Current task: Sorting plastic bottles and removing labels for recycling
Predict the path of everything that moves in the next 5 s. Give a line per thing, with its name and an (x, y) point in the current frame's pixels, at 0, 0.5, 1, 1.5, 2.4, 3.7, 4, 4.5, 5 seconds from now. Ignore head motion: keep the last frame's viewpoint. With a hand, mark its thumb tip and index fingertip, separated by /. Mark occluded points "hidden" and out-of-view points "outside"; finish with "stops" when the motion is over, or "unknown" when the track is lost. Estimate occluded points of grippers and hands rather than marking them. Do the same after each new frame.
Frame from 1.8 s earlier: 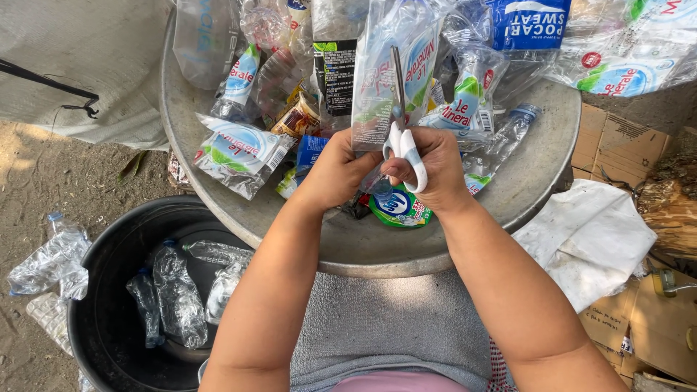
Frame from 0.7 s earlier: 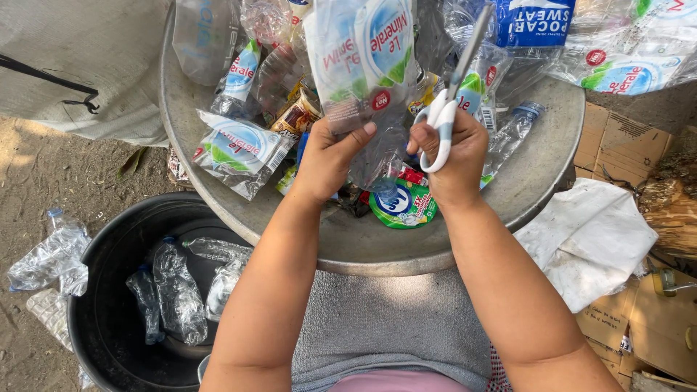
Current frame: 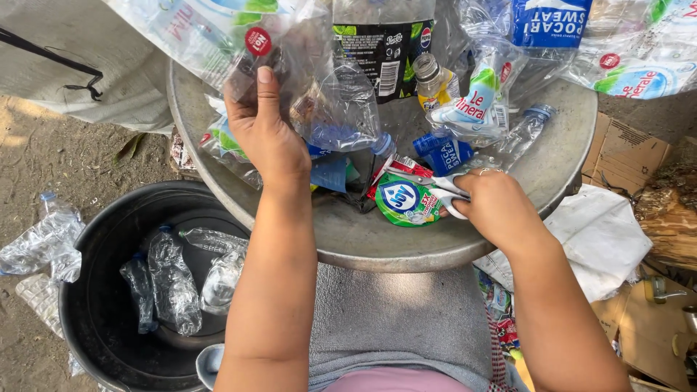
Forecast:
white-handled scissors: (446, 194) (400, 193) (424, 194) stops
large clear plastic bottle: (267, 44) (327, 37) (408, 66) (401, 68) (400, 78) (247, 104) (287, 101) (323, 41) (311, 108)
large Le Minerale label: (223, 22) outside (442, 27) (556, 54) (550, 56) (383, 186) (401, 171) stops
left hand: (265, 78)/(263, 69) (322, 89)/(319, 75) (368, 98)/(366, 117) (353, 88)/(362, 94) (330, 81)/(356, 92) (231, 76)/(246, 47) (261, 75)/(271, 64) (265, 72)/(269, 67) (281, 63)/(301, 43)
right hand: (458, 205)/(460, 192) (434, 198)/(438, 200) (375, 104)/(463, 47) (484, 83)/(495, 73) (474, 101)/(471, 107) (401, 171)/(383, 143) (408, 116)/(411, 100) (410, 125)/(410, 109) (438, 105)/(455, 82)

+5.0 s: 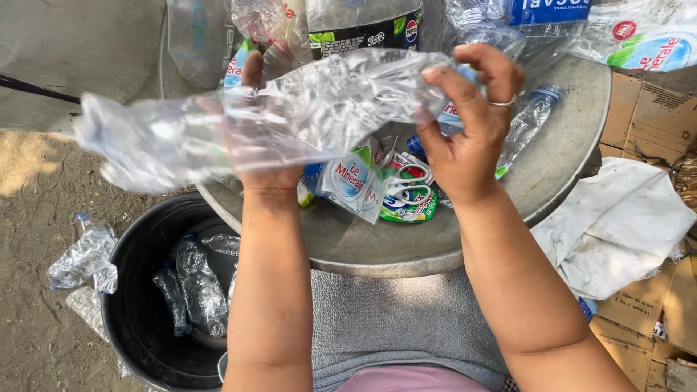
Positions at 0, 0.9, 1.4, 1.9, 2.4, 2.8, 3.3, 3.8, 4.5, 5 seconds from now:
large clear plastic bottle: (278, 118) (195, 92) (341, 52) (386, 41) (384, 44) (380, 47) (367, 39) (453, 72) (379, 92) (373, 84)
left hand: (245, 74)/(260, 51) (297, 100)/(298, 60) (291, 103)/(349, 82) (379, 148)/(354, 76) (374, 116)/(345, 102) (376, 129)/(347, 100) (358, 101)/(344, 102) (393, 156)/(387, 132) (366, 125)/(346, 90) (359, 105)/(342, 118)
right hand: (411, 97)/(424, 71) (386, 164)/(360, 99) (400, 120)/(411, 102) (396, 145)/(445, 47) (385, 120)/(418, 101) (391, 131)/(422, 95) (394, 99)/(400, 86) (473, 91)/(477, 65) (390, 121)/(398, 116) (381, 115)/(392, 110)

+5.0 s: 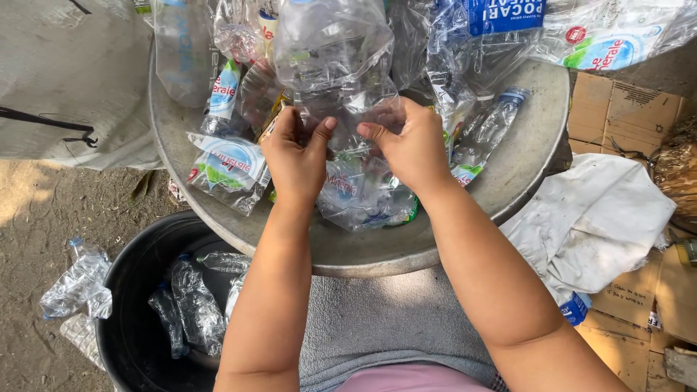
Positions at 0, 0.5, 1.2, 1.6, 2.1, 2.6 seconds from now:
large clear plastic bottle: (346, 98) (371, 110) (338, 116) (238, 214) (154, 351) (121, 385)
left hand: (335, 118)/(319, 131) (352, 132)/(337, 142) (270, 120)/(272, 109) (235, 296)/(184, 269) outside outside/(157, 386)
right hand: (356, 126)/(366, 121) (376, 107)/(399, 113) (389, 127)/(392, 106) (327, 201)/(324, 158) (226, 349)/(217, 310) (250, 371)/(229, 331)

